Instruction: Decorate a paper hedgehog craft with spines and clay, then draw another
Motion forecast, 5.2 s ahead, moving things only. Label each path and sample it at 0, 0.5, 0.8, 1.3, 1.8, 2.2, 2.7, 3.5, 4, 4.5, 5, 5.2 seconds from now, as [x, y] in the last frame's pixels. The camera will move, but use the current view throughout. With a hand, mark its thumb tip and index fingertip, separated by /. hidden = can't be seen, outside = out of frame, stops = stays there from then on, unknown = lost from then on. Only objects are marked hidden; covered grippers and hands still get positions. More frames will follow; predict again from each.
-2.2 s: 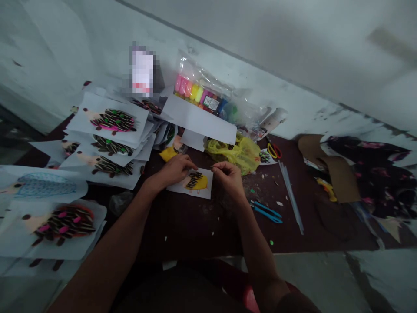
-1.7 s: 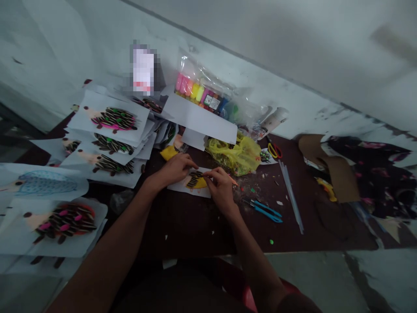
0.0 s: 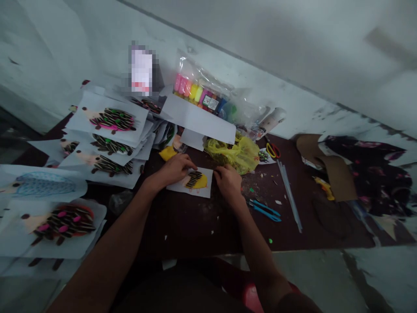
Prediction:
small brown twig: hidden hidden [217, 167] [210, 162] [206, 161] [206, 164] [203, 174] [201, 174] [201, 174] hidden hidden hidden
left hand: [185, 168]/[196, 170] [188, 166]/[196, 169] [186, 165]/[196, 167] [210, 165]/[209, 162] [205, 165]/[207, 156] [205, 165]/[208, 158] [190, 165]/[199, 165] [190, 166]/[199, 171] [190, 166]/[199, 173] [192, 167]/[199, 171] [191, 167]/[200, 167] [191, 166]/[199, 167]
right hand: [215, 171]/[214, 172] [218, 168]/[214, 169] [219, 165]/[217, 168] [210, 162]/[209, 166] [210, 164]/[207, 162] [209, 166]/[205, 168] [208, 173]/[204, 175] [206, 173]/[201, 176] [206, 175]/[202, 177] [209, 171]/[204, 170] [221, 156]/[217, 156] [222, 156]/[221, 155]

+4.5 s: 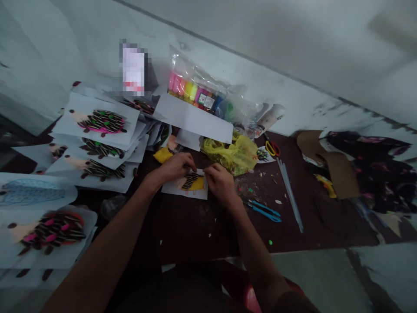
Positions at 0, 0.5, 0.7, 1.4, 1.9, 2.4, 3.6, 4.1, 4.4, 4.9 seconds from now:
small brown twig: hidden hidden hidden hidden hidden hidden hidden [208, 165] [201, 175] [200, 175]
right hand: [206, 172]/[201, 171] [218, 156]/[215, 155] [219, 156]/[219, 155] [217, 165]/[212, 163] [217, 166]/[222, 162] [225, 152]/[222, 152] [208, 162]/[202, 156] [210, 166]/[207, 166] [205, 176]/[201, 175] [206, 176]/[201, 174]

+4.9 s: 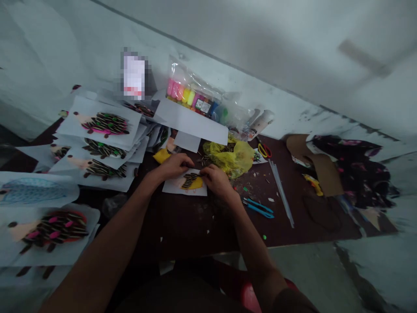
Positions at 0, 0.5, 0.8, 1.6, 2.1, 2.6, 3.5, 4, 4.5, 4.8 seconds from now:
small brown twig: [198, 175] [204, 172] [204, 168] [200, 171] [197, 173] hidden hidden hidden hidden hidden
small brown twig: hidden hidden hidden hidden hidden hidden hidden [207, 161] [201, 175] [199, 175]
right hand: [203, 176]/[198, 174] [207, 174]/[203, 173] [208, 171]/[203, 169] [206, 173]/[200, 171] [203, 173]/[198, 173] [202, 175]/[197, 175] [211, 163]/[204, 163] [209, 162]/[206, 162] [205, 175]/[201, 175] [203, 175]/[199, 176]

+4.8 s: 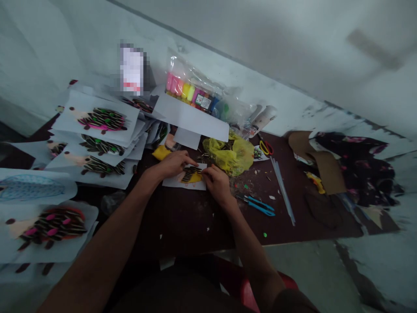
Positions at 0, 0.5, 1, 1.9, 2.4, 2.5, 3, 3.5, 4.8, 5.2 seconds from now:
small brown twig: hidden hidden hidden hidden [206, 161] [207, 161] [200, 171] [198, 173] hidden hidden
right hand: [203, 173]/[199, 173] [202, 173]/[198, 172] [203, 173]/[199, 174] [199, 157]/[196, 158] [212, 159]/[204, 160] [213, 164]/[205, 161] [205, 173]/[199, 172] [202, 174]/[197, 175] [207, 163]/[204, 165] [203, 158]/[200, 158]

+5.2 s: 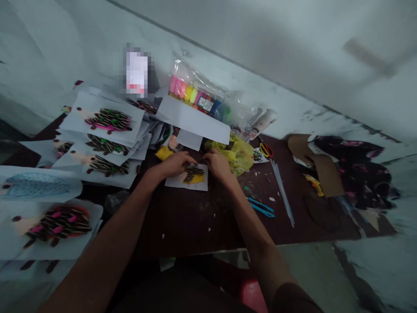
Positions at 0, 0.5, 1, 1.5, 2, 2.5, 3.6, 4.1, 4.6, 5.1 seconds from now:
small brown twig: hidden [206, 169] [198, 175] [197, 175] hidden hidden hidden hidden hidden hidden
small brown twig: hidden hidden hidden hidden hidden hidden [209, 157] [198, 176] [195, 176] hidden
right hand: [205, 159]/[202, 159] [210, 170]/[205, 168] [201, 174]/[197, 175] [199, 174]/[197, 176] [200, 174]/[198, 177] [199, 176]/[197, 178] [211, 157]/[208, 157] [202, 176]/[198, 178] [198, 177]/[195, 178] [199, 178]/[196, 179]

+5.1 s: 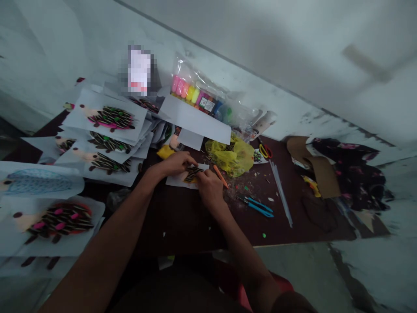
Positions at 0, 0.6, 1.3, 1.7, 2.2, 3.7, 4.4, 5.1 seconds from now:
small brown twig: hidden hidden hidden [205, 164] [209, 171] [202, 174] hidden hidden
right hand: [200, 178]/[196, 178] [212, 167]/[209, 168] [207, 163]/[203, 163] [208, 164]/[206, 164] [212, 173]/[209, 172] [206, 176]/[201, 178] [210, 163]/[207, 162] [214, 161]/[210, 162]

